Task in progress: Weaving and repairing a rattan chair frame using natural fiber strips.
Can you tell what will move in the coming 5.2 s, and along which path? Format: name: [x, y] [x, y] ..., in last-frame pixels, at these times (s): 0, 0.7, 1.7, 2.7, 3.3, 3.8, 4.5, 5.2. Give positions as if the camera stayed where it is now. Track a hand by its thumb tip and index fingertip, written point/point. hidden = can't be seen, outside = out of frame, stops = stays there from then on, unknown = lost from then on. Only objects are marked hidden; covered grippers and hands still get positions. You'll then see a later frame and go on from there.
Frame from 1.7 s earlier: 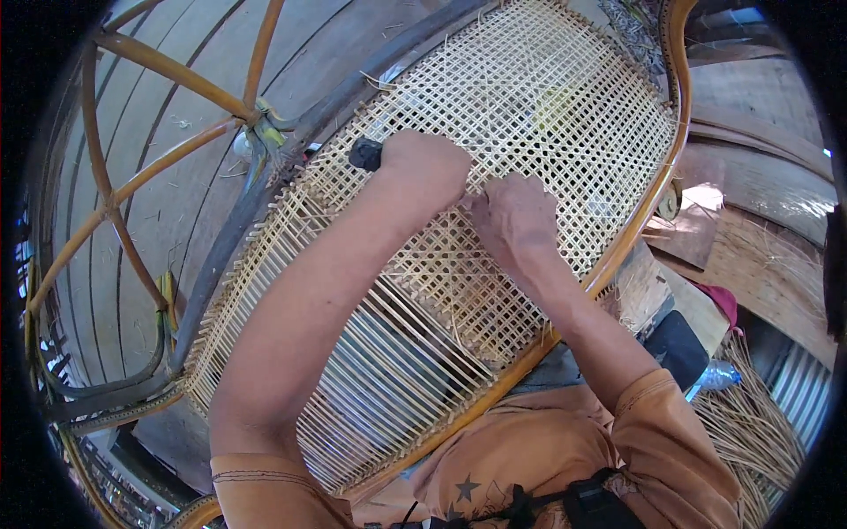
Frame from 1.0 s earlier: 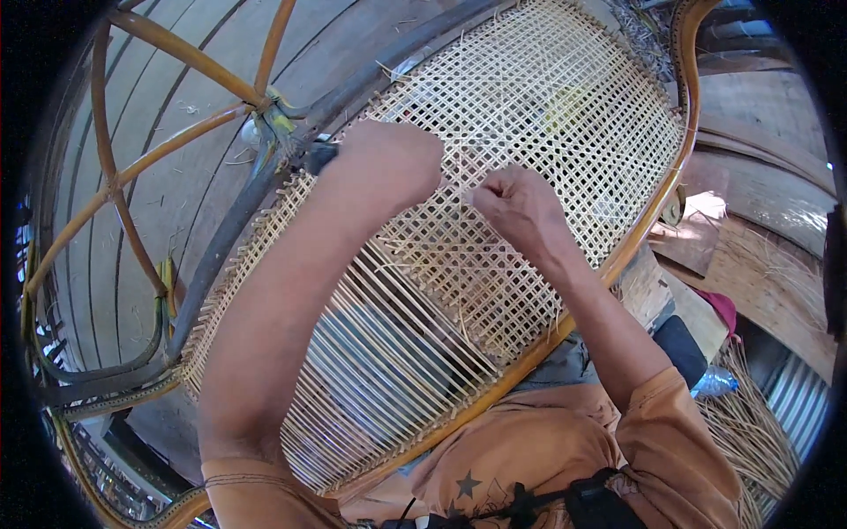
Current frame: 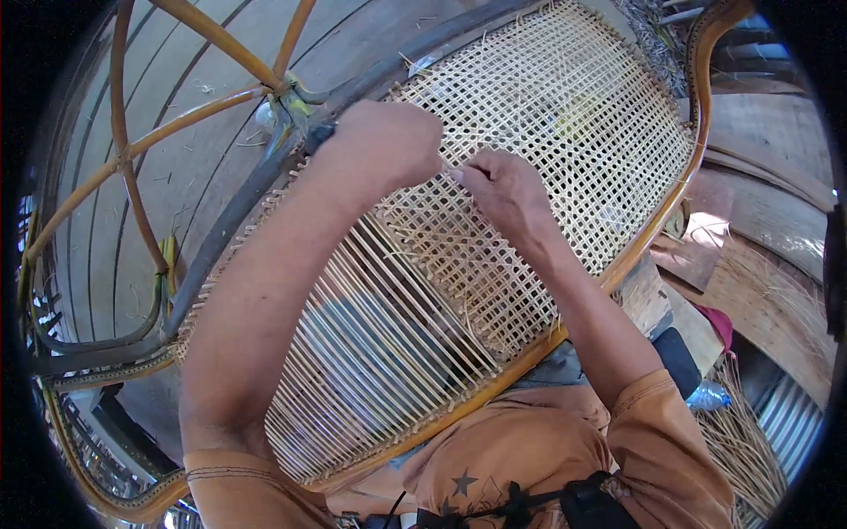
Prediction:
small knife with black handle: [322, 138] [358, 142] [417, 156] [320, 151] [343, 136] [307, 149] [332, 140] [307, 143]
left hand: [422, 161]/[403, 156] [433, 178]/[428, 168] [413, 175]/[391, 172] [409, 166]/[390, 165] [424, 176]/[412, 167] [384, 172]/[378, 163] [410, 174]/[399, 164] [373, 167]/[373, 156]
right hand: [463, 176]/[470, 189] [470, 182]/[486, 188] [523, 193]/[534, 194] [471, 181]/[480, 189] [469, 198]/[480, 204] [440, 181]/[454, 194] [441, 182]/[461, 193] [444, 181]/[448, 174]

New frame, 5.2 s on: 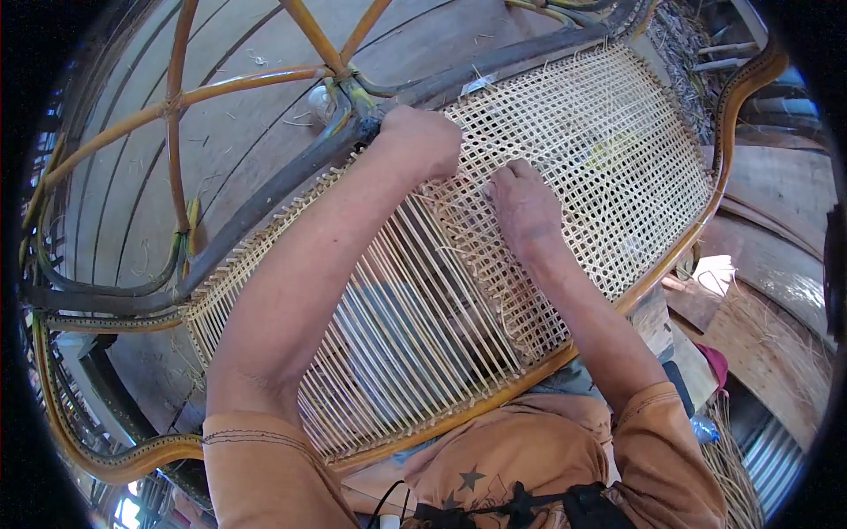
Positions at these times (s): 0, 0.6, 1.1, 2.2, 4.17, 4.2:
small knife with black handle: [373, 130] [376, 133] [403, 121] [357, 166] [396, 116] [393, 117]
left hand: [434, 164]/[433, 155] [440, 170]/[436, 161] [458, 167]/[455, 161] [425, 172]/[422, 167] [440, 166]/[446, 161] [439, 165]/[445, 160]
right hand: [494, 190]/[498, 185] [483, 194]/[497, 205] [488, 189]/[497, 194] [510, 193]/[513, 191] [478, 191]/[488, 195] [477, 189]/[486, 193]

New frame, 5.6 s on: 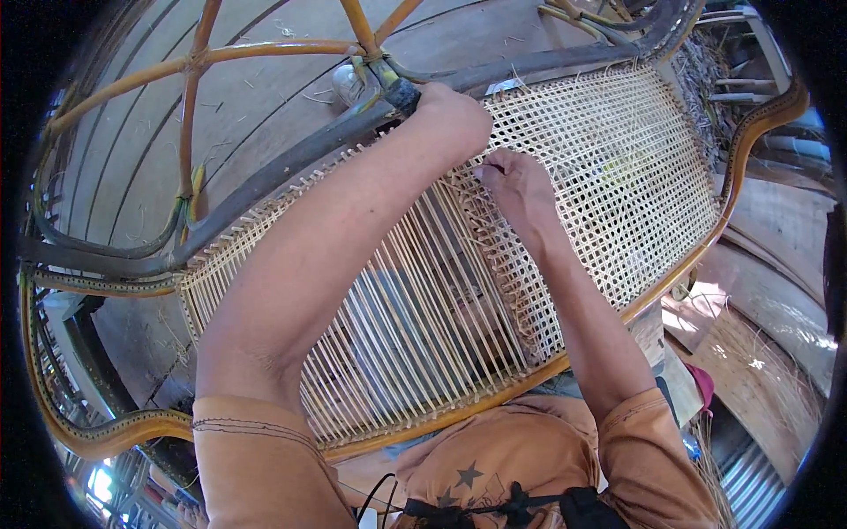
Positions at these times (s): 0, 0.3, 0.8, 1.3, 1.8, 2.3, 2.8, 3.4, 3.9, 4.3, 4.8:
small knife with black handle: [404, 97] [422, 95] [417, 96] [424, 99] [423, 96] [409, 94] [429, 95] [366, 96] [320, 117] [308, 120] [362, 101]
left hand: [456, 141]/[455, 137] [467, 151]/[469, 144] [467, 151]/[468, 144] [473, 157]/[478, 147] [467, 153]/[468, 144] [457, 146]/[463, 143] [468, 153]/[467, 146] [434, 135]/[431, 127] [412, 134]/[396, 126] [413, 133]/[391, 123] [430, 129]/[423, 125]
right hand: [483, 171]/[489, 175] [489, 177]/[499, 181] [486, 177]/[496, 171] [487, 177]/[500, 178] [494, 176]/[502, 168] [493, 181]/[508, 171] [488, 174]/[491, 175] [486, 176]/[483, 166] [474, 156]/[471, 153] [441, 150]/[437, 148] [463, 158]/[466, 157]

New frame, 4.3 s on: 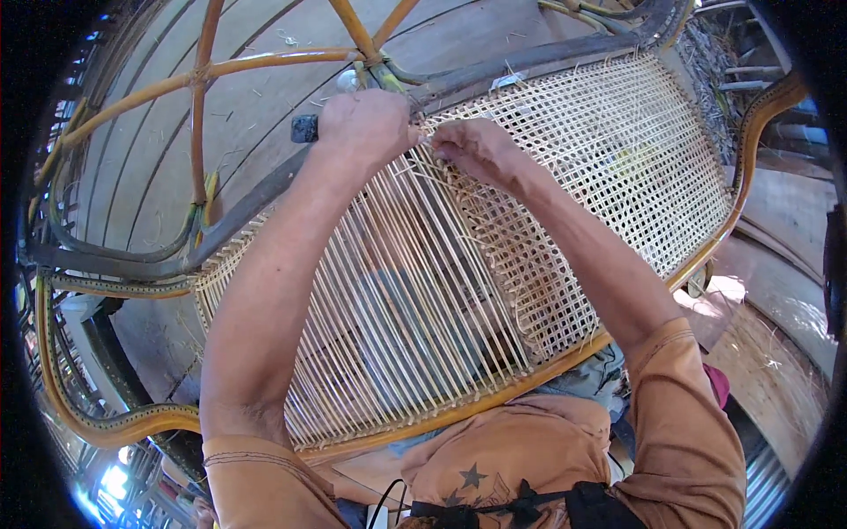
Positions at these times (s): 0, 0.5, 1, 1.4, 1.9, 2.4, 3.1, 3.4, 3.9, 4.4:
small knife with black handle: [307, 128] [358, 107] [399, 89] [404, 85] [408, 84] [406, 93] [381, 95] [318, 110] [447, 139] [446, 135]
left hand: [408, 135]/[387, 127] [425, 130]/[420, 126] [453, 130]/[452, 126] [456, 132]/[456, 130] [460, 133]/[461, 128] [449, 145]/[454, 140] [438, 146]/[435, 127] [418, 140]/[392, 122] [430, 150]/[421, 143] [426, 151]/[416, 145]
right hand: [441, 150]/[437, 148] [461, 157]/[465, 156] [474, 167]/[481, 163] [478, 169]/[479, 154] [476, 165]/[482, 161] [477, 169]/[484, 172] [472, 164]/[477, 157] [466, 162]/[470, 155] [467, 165]/[467, 163] [619, 232]/[620, 227]

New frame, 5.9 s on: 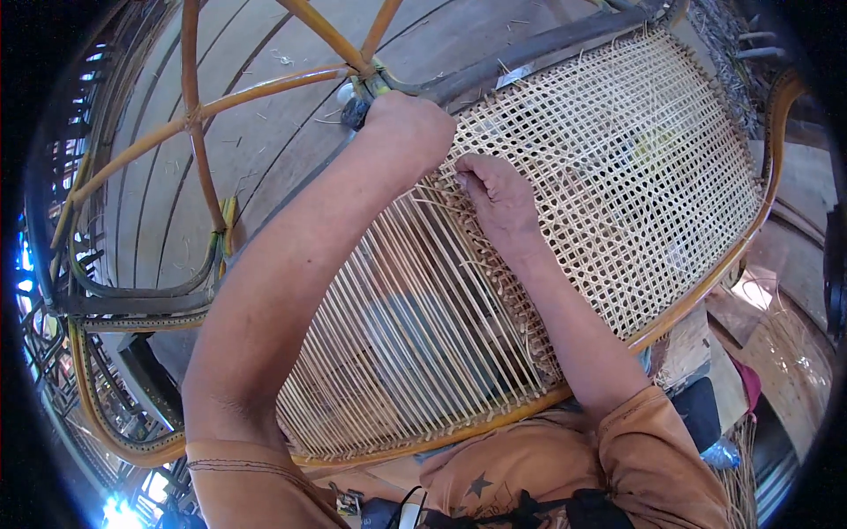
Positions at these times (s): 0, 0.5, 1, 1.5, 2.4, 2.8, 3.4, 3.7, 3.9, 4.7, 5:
small knife with black handle: [356, 114] [350, 116] [354, 102] [356, 105] [408, 123] [399, 173] [416, 180] [424, 179] [424, 182] [419, 182] [397, 185]
left hand: [422, 140]/[418, 142] [420, 147]/[415, 146] [421, 153]/[418, 147] [428, 161]/[419, 143] [403, 144]/[385, 130] [391, 174]/[376, 177] [405, 182]/[387, 190] [409, 179]/[392, 187] [416, 182]/[397, 191] [418, 186]/[403, 193] [394, 194]/[378, 205]
right hand: [463, 179]/[462, 167] [460, 180]/[461, 168] [463, 189]/[458, 177] [465, 193]/[467, 186] [458, 183]/[463, 178] [467, 186]/[466, 184] [462, 180]/[459, 181] [459, 182]/[456, 184] [456, 181]/[457, 181] [441, 174]/[436, 167] [442, 176]/[435, 167]

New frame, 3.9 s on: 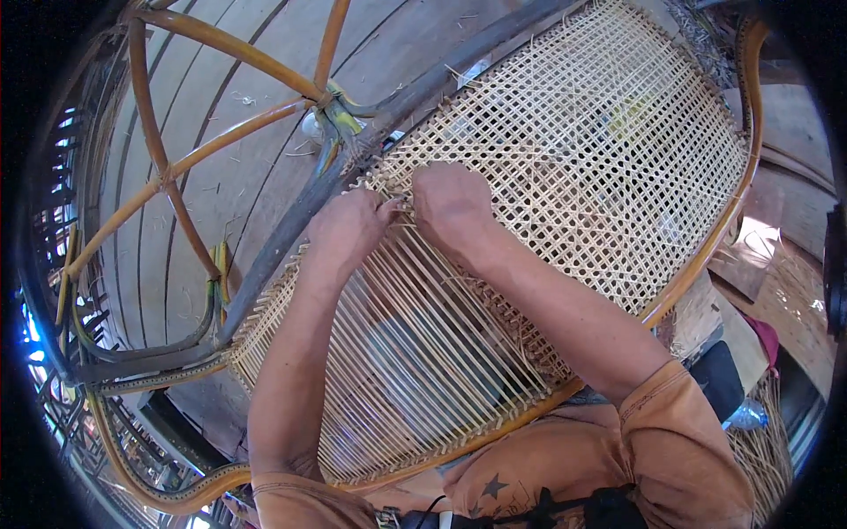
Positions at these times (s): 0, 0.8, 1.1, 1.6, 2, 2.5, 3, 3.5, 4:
small knife with black handle: [396, 204] [390, 204] [370, 212] [377, 186] [392, 194] [382, 192] [359, 194] [449, 427] [549, 383]
left hand: [387, 205]/[372, 217] [389, 209]/[377, 218] [367, 222]/[355, 235] [396, 188]/[386, 204] [394, 199]/[384, 196] [380, 204]/[370, 201] [355, 204]/[344, 195] [459, 367]/[457, 373] [557, 397]/[547, 392]
right hand: [426, 197]/[428, 196] [411, 192]/[405, 186] [411, 195]/[402, 187] [514, 114]/[501, 97] [634, 219]/[626, 209] [629, 226]/[624, 216] [640, 257]/[638, 243] [666, 354]/[667, 343] [652, 307]/[656, 299]

